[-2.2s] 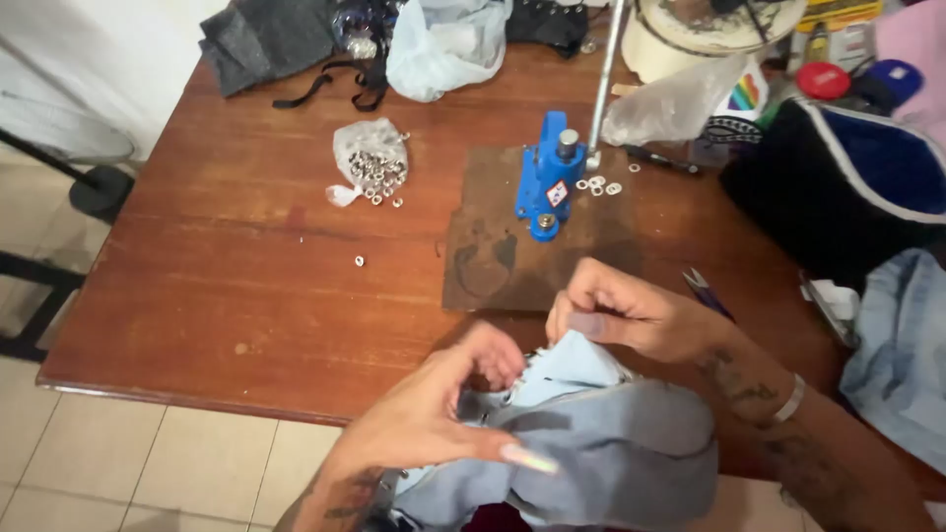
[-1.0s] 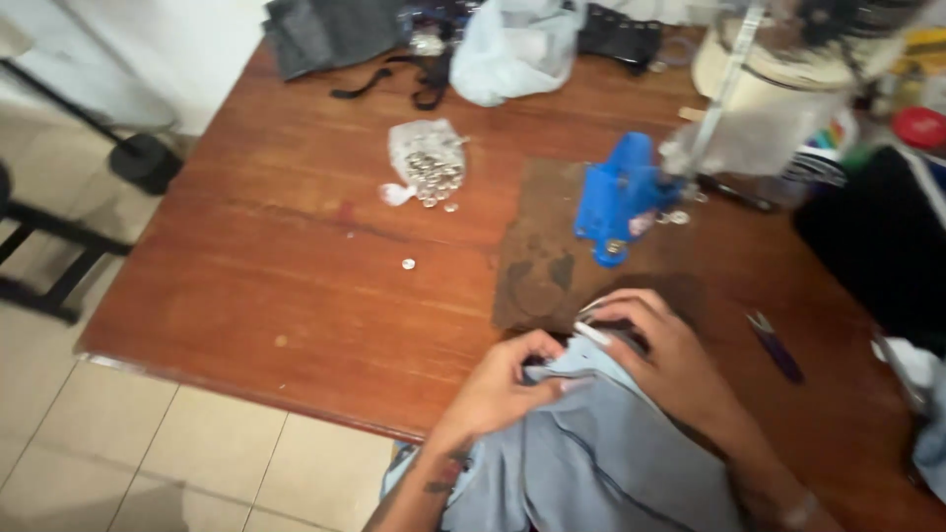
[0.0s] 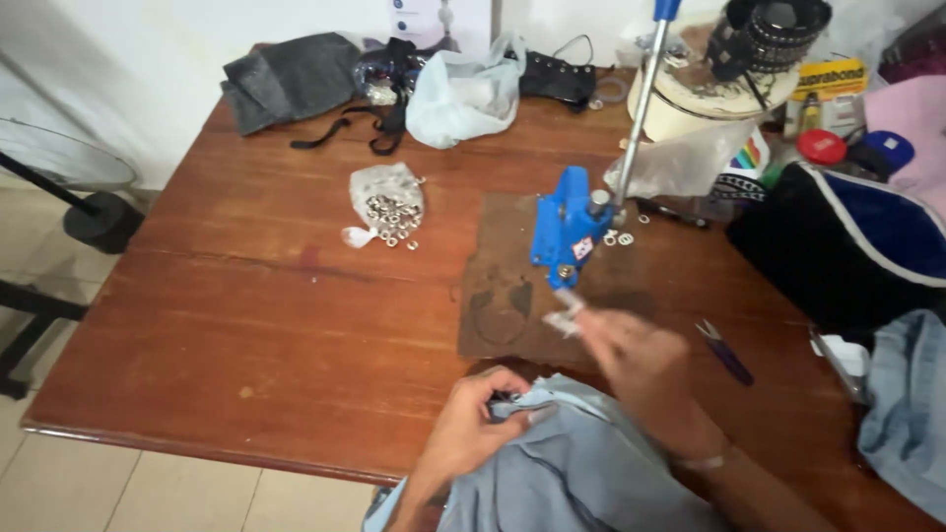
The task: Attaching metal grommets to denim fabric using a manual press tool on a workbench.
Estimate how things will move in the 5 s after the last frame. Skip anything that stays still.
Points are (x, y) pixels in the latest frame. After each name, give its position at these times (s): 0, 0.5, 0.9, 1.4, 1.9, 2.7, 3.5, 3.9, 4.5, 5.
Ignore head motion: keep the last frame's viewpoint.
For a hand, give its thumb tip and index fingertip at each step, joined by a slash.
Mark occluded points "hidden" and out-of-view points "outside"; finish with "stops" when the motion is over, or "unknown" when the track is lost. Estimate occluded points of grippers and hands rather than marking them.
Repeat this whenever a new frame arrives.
light blue denim garment with grommets: (554, 470) (567, 472) (570, 473) (584, 482) (554, 426) (544, 395) (548, 398) (555, 395) (570, 395) (574, 394)
silver metal grommet: (569, 315) (569, 269) (567, 272) (567, 272) (567, 272) hidden hidden hidden hidden hidden
left hand: (535, 413)/(530, 401) (535, 410)/(530, 401) (546, 406)/(538, 390) (577, 431)/(574, 390) (551, 331)/(538, 316) (550, 290)/(526, 236) (559, 283)/(557, 259) (568, 282)/(557, 262) stops
right hand: (581, 330)/(580, 317) (574, 275)/(580, 269) (602, 294)/(616, 266) (623, 352)/(624, 368) (597, 283)/(585, 293) (580, 258)/(577, 269) (581, 264)/(591, 257) (583, 275)/(590, 265) (645, 229)/(656, 240) (636, 230)/(645, 243)

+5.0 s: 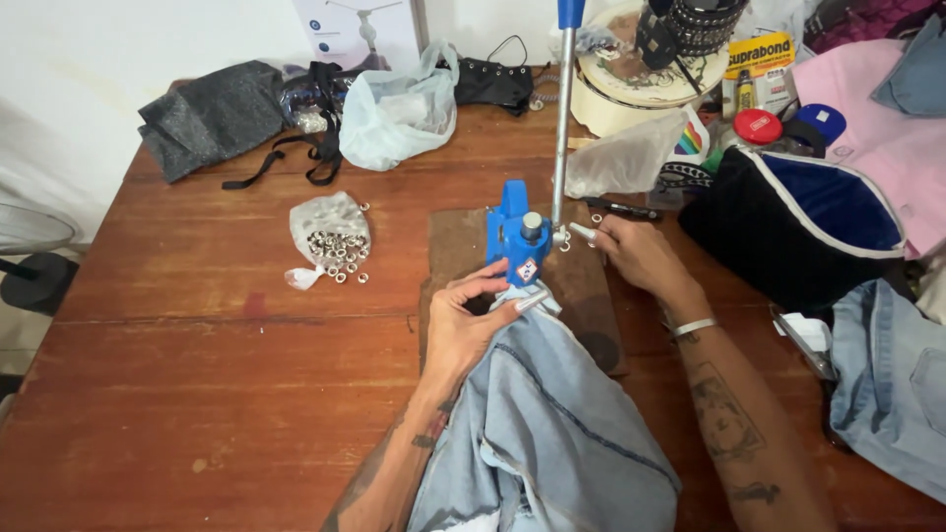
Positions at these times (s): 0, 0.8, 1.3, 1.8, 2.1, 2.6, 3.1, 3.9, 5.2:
light blue denim garment with grommets: (540, 421) (539, 425) (538, 432) (535, 431) (535, 435) (528, 429) (524, 428) stops
thin metal washer ring: (593, 241) (591, 251) (583, 274) (584, 287) (581, 309) (547, 315) (556, 325) hidden hidden
right hand: (589, 234)/(600, 245) (594, 243)/(589, 245) (616, 267)/(584, 265) (582, 302)/(583, 273) (590, 312)/(594, 287) (558, 311)/(561, 282) (562, 315)/(568, 294) (607, 294)/(607, 293) (526, 281)/(529, 273)

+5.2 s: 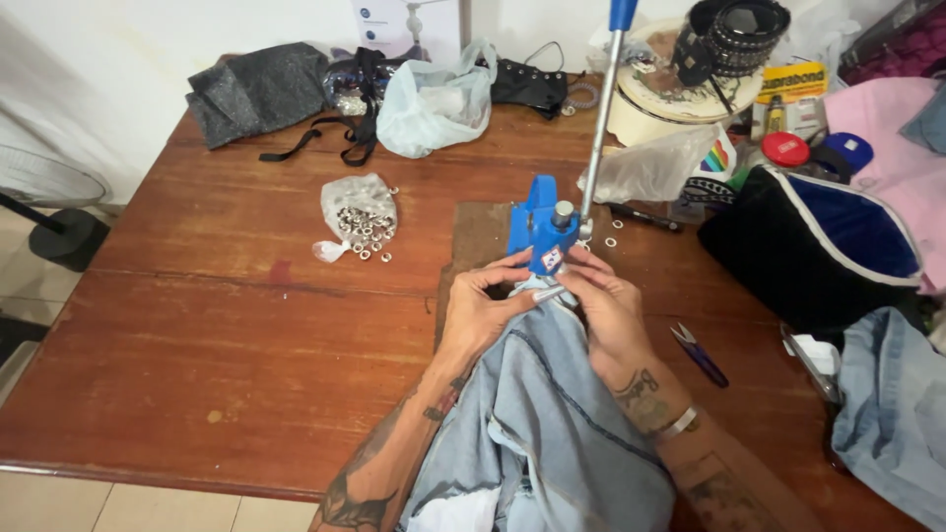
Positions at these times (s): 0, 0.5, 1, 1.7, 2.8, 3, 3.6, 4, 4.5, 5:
light blue denim garment with grommets: (532, 417) (524, 417) (529, 418) (544, 419) (543, 435) (563, 460) (499, 406) (494, 416) (560, 472) (543, 429)
metal press lever with blue grip: (608, 96) (608, 96) (608, 96) (608, 96) (636, 269) (646, 328) (608, 351) (601, 354) (675, 316) (627, 86)
left hand: (545, 298)/(533, 273) (546, 299)/(535, 272) (544, 300)/(536, 272) (549, 304)/(535, 275) (779, 219)/(704, 326) (733, 404)/(666, 450) (688, 510)/(604, 505) (662, 505)/(595, 509) (705, 416)/(648, 465) outside
right hand: (553, 273)/(556, 267) (550, 281)/(553, 269) (549, 299)/(545, 280) (531, 289)/(542, 274) (559, 282)/(575, 235) (547, 281)/(557, 296) (546, 294)/(550, 273) (544, 292)/(550, 274) (565, 274)/(558, 273) (544, 292)/(549, 274)

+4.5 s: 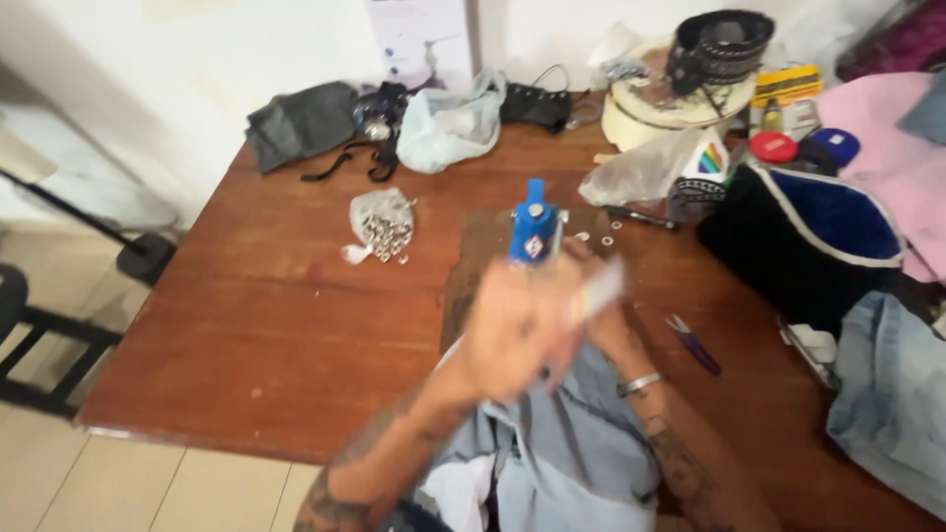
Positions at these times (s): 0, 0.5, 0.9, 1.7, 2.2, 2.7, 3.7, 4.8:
light blue denim garment with grommets: (547, 443) (533, 405) (527, 401) (516, 473) (491, 528) outside (556, 503) (505, 460)
metal press lever with blue grip: (556, 251) (570, 95) (569, 109) stops
left hand: (575, 322)/(557, 379) outside/(596, 17) (485, 254)/(484, 258) (474, 388)/(483, 364) (466, 479)/(465, 471) (438, 468)/(443, 467) (494, 421)/(507, 412) (526, 430)/(515, 439)
right hand: (549, 264)/(546, 265) (532, 282)/(538, 266) (570, 293)/(564, 293) (559, 384)/(564, 371) (561, 476)/(558, 493) (609, 499)/(633, 475) (572, 413)/(566, 420) (395, 263)/(411, 252)

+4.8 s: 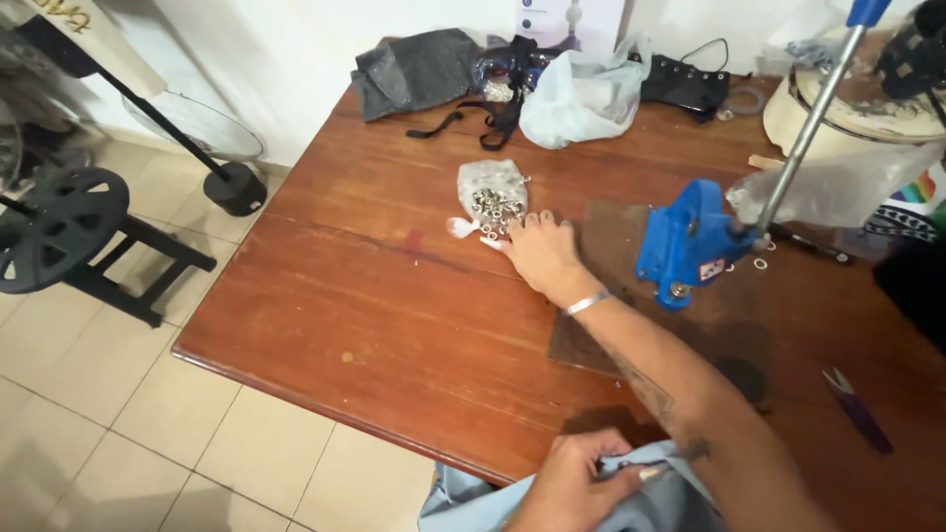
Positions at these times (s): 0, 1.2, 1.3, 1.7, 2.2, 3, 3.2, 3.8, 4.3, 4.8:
light blue denim garment with grommets: (621, 495) (684, 512) (687, 510) (688, 518) (680, 502) (676, 497) (659, 461) (655, 450) outside outside
silver metal grommet: (506, 241) (683, 296) stops
left hand: (651, 469)/(635, 474) (644, 468)/(628, 477) (645, 468)/(625, 477) (642, 462)/(630, 473) (644, 383)/(638, 392) (638, 367)/(635, 369) (631, 313)/(632, 317) (633, 330)/(633, 325) outside/(672, 501) outside
right hand: (501, 241)/(518, 232) (692, 289)/(711, 307) (694, 292)/(701, 303) (707, 343)/(722, 341) (754, 386)/(758, 412) (715, 383)/(729, 413) (720, 328)/(709, 346) (717, 357)/(719, 367) outside outside

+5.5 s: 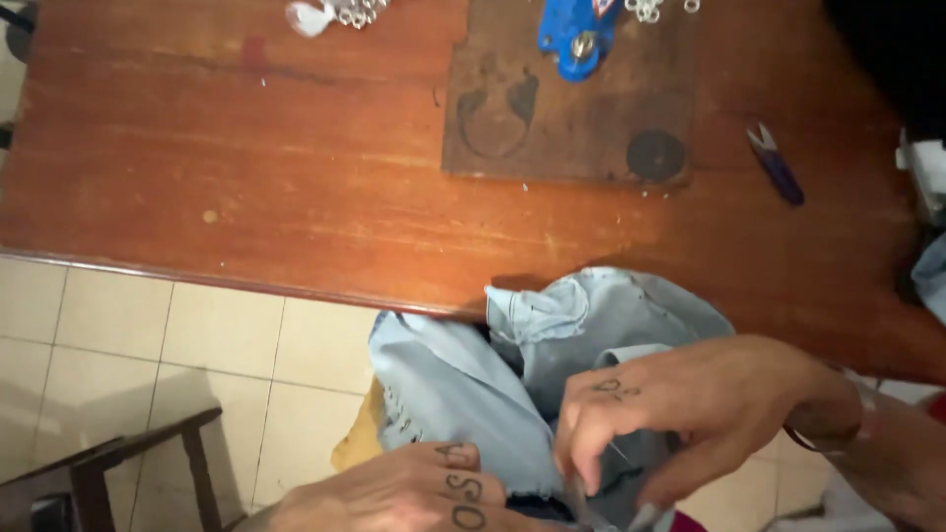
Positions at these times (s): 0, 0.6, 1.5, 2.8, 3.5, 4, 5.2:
light blue denim garment with grommets: (532, 392) (576, 394) (592, 273) (572, 199) (572, 205) stops
left hand: outside (552, 438)/(533, 325) (562, 135)/(558, 132) (526, 6)/outside (534, 30)/outside (525, 9)/outside (589, 61)/(583, 9)
right hand: (640, 507)/(593, 490) (657, 376)/(621, 353) (627, 142)/(616, 121) (604, 44)/(620, 28) (615, 52)/(646, 16) (604, 54)/(632, 13) (610, 57)/(637, 21)

